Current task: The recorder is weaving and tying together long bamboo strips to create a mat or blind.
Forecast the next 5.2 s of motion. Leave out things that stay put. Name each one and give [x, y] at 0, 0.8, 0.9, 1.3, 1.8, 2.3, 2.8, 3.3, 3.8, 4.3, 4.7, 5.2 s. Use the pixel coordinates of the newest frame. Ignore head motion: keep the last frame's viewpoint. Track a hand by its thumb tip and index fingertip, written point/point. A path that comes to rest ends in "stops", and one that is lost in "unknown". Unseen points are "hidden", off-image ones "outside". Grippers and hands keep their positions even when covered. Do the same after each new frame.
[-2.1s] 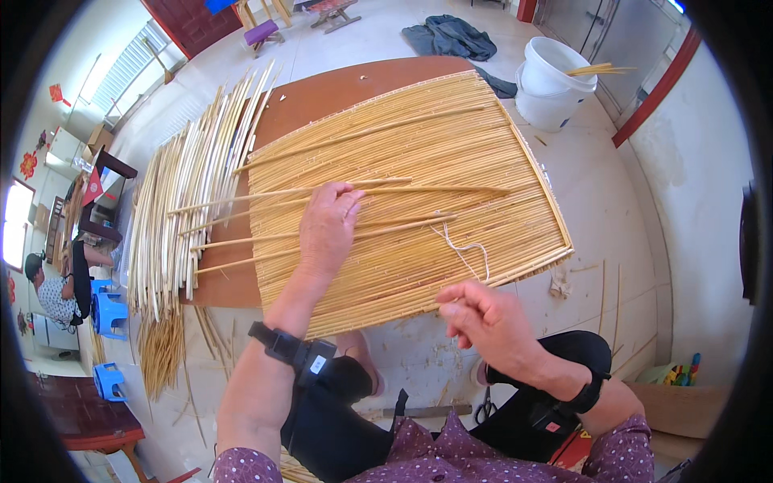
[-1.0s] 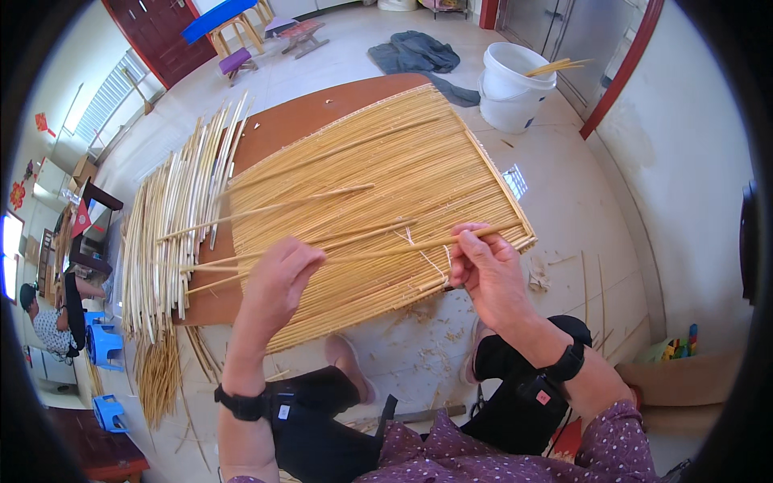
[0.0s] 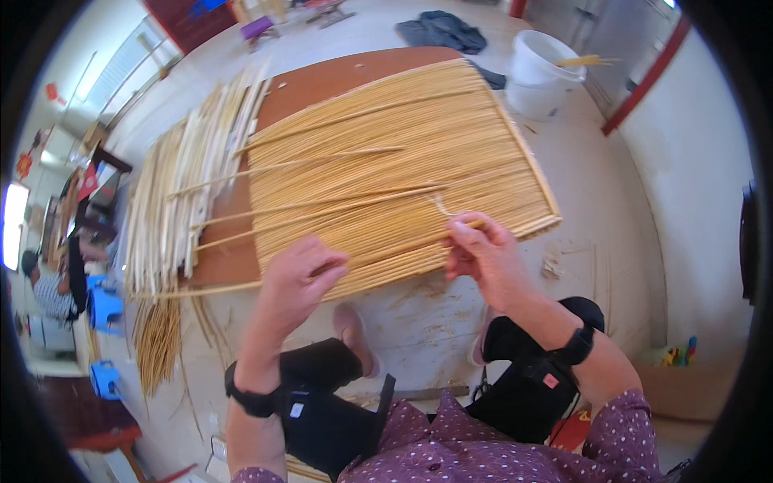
long bamboo strip: [338, 264] [348, 244] [353, 243] [386, 234] [395, 244] [394, 234] [396, 240] [398, 238] [387, 245] [378, 285] [362, 285] [310, 294]
left hand: [339, 268]/[338, 260] [353, 247]/[352, 239] [359, 246]/[359, 238] [370, 247]/[373, 233] [374, 255]/[381, 242] [363, 250]/[369, 237] [370, 253]/[376, 239] [369, 251]/[374, 236] [353, 261]/[357, 245] [395, 281]/[403, 264] [361, 287]/[366, 277] [330, 293]/[335, 280]
right hand: [456, 222]/[449, 223] [555, 172]/[546, 169] [544, 172]/[534, 169] [546, 167]/[529, 171] [551, 172]/[537, 181] [539, 174]/[524, 178] [509, 192]/[499, 193] [506, 192]/[497, 192] [496, 198]/[489, 199] [431, 257]/[427, 258] [481, 218]/[473, 225] [393, 356]/[393, 352]

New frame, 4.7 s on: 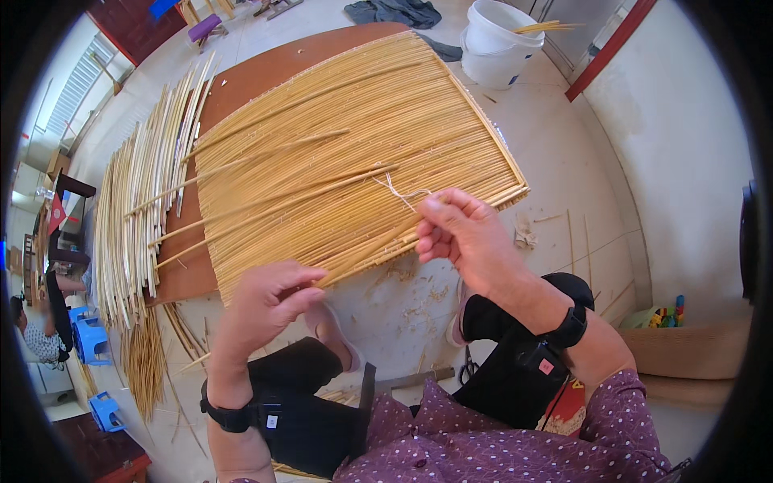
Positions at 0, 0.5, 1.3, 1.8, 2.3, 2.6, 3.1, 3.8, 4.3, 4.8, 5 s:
long bamboo strip: [312, 286] [261, 303] [276, 297] [285, 294] [283, 287] [283, 293] [277, 295] [279, 303] [286, 304] [292, 294] [293, 293]
left hand: [313, 287]/[317, 276] [281, 298]/[284, 284] [301, 293]/[304, 276] [312, 287]/[314, 273] [316, 281]/[318, 269] [317, 286]/[322, 275] [318, 286]/[324, 276] [330, 290]/[333, 272] [336, 286]/[339, 273] [345, 277]/[346, 263] [345, 275]/[347, 261]
right hand: [433, 197]/[425, 206] [358, 356]/[359, 350] [387, 351]/[386, 339] [379, 332]/[381, 326] [391, 259]/[384, 276] [397, 254]/[387, 275] [398, 243]/[391, 268] [407, 235]/[400, 262] [395, 241]/[390, 268] [385, 264]/[382, 291] [376, 282]/[375, 305]

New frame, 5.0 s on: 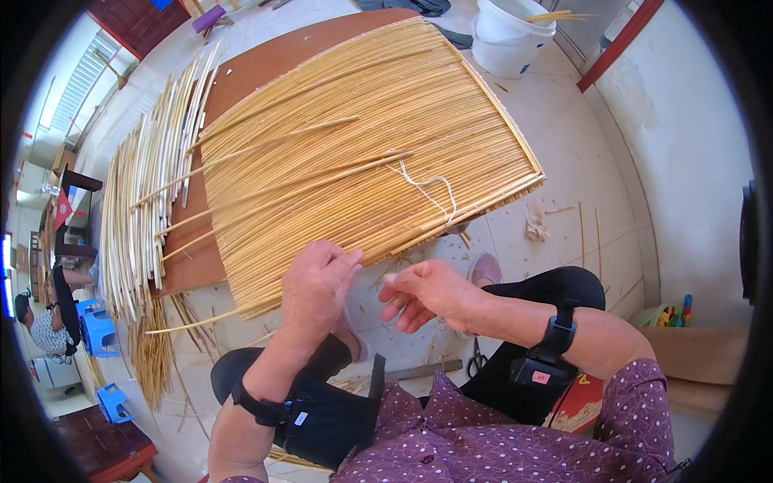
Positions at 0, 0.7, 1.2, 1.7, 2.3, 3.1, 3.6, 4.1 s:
long bamboo strip: [302, 284] [245, 356] [383, 358] [435, 390] [477, 400] [495, 404] [499, 404] [483, 420]
red-handled scissors: hidden [534, 367] [508, 353] [509, 353] [552, 400] [540, 400] [541, 398] [526, 344]
left hand: [355, 266]/[357, 251] [333, 280]/[339, 266] [379, 366]/[379, 353] [428, 394]/[432, 390] [467, 408]/[474, 402] [488, 409]/[493, 402] [491, 410]/[496, 404] [474, 422]/[485, 419]
right hand: [387, 273]/[385, 296] [558, 282]/[550, 290] [501, 361]/[508, 354] [497, 360]/[500, 357] [542, 421]/[538, 382] [533, 446]/[535, 404] [521, 417]/[537, 415] [515, 341]/[519, 352]

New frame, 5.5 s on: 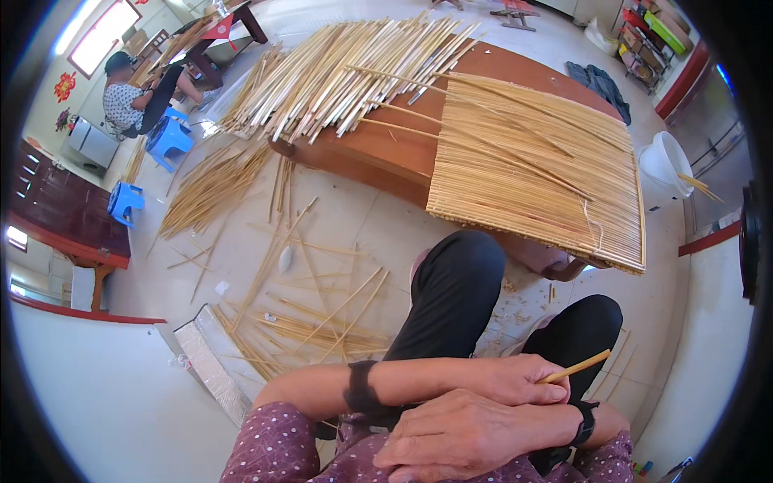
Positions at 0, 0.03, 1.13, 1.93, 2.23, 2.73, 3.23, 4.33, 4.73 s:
long bamboo strip: [550, 379] [546, 378] [547, 365] [412, 168] [388, 143] [388, 132] [468, 164] [539, 195] [529, 196]
small bamboo splinter: [393, 134] [393, 134] [393, 134] [393, 134] hidden hidden hidden [550, 222] [539, 225]
left hand: [566, 393]/[559, 403] [563, 394]/[556, 403] [561, 376]/[558, 380] [437, 191]/[438, 204] [394, 144]/[382, 145] [385, 144]/[375, 142] [491, 197]/[486, 200] [561, 217]/[557, 222] [550, 214]/[547, 220]
right hand: [402, 481]/[380, 463] outside/[384, 468] outside/[395, 476] [494, 412]/[472, 409] [496, 334]/[482, 335] [516, 324]/[502, 323] [537, 213]/[526, 218] [570, 211]/[563, 215] [560, 209]/[554, 215]

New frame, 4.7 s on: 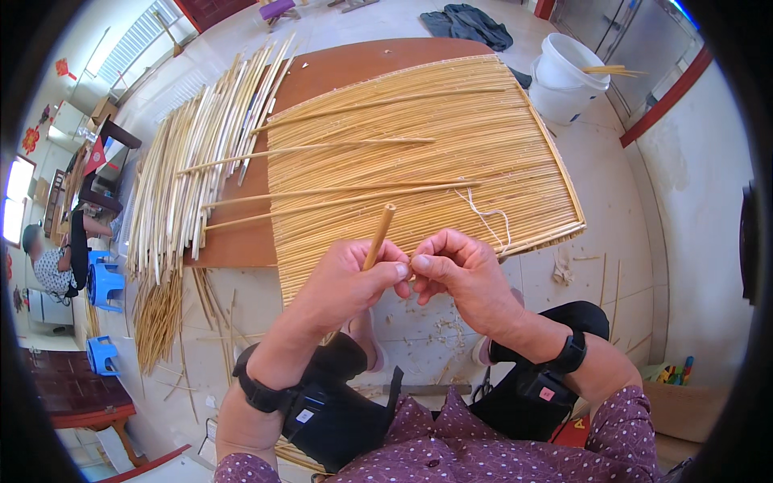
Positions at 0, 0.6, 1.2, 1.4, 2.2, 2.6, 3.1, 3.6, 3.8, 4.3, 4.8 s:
long bamboo strip: [371, 256] [380, 262] [368, 271] [359, 273] [300, 252] [241, 230] [225, 275] [315, 291] [320, 291] [322, 301] [327, 301]
small bamboo splinter: [409, 270] [416, 272] [414, 261] [414, 255] hidden hidden hidden [437, 245] [439, 252] [433, 264] [429, 272]
left hand: [406, 265]/[410, 269] [411, 265]/[414, 270] [406, 267]/[407, 268] [401, 271]/[403, 271] [318, 248]/[317, 249] [251, 232]/[247, 231] [257, 228]/[246, 220] [382, 271]/[390, 251] [386, 274]/[395, 253] [384, 284]/[396, 265] [384, 289]/[401, 271]
right hand: [419, 251]/[418, 257] [423, 261]/[423, 260] [423, 244]/[418, 253] [427, 242]/[419, 253] [446, 230]/[449, 225] [437, 249]/[441, 243] [447, 243]/[451, 243] [466, 238]/[460, 237] [461, 243]/[455, 242] [451, 250]/[443, 250] [447, 261]/[444, 260]

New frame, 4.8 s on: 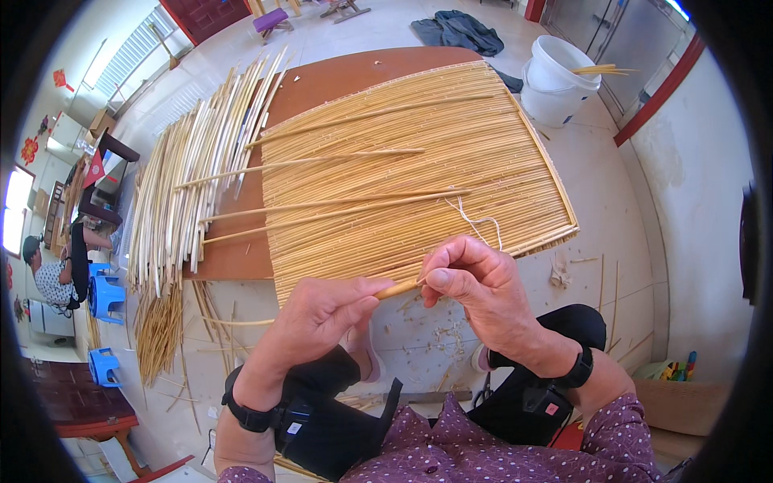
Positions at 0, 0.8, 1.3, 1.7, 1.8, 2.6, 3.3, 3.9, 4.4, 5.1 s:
long bamboo strip: [320, 312] [319, 317] [317, 318] [318, 320] [317, 320] [312, 314] [319, 312] [338, 298] [343, 306] [336, 305]
left hand: [375, 300]/[391, 281] [373, 303]/[388, 290] [367, 295]/[383, 296] [369, 298]/[384, 298] [370, 298]/[384, 298] [367, 296]/[377, 284] [393, 293]/[397, 280] [416, 281]/[424, 269] [412, 271]/[412, 260] [414, 275]/[418, 264]
right hand: [434, 271]/[432, 270] [424, 280]/[423, 278] [426, 272]/[418, 270] [425, 273]/[421, 275] [425, 274]/[422, 275] [436, 255]/[429, 261] [509, 233]/[504, 233] [521, 236]/[518, 236] [523, 235]/[520, 237] [515, 238]/[511, 240]

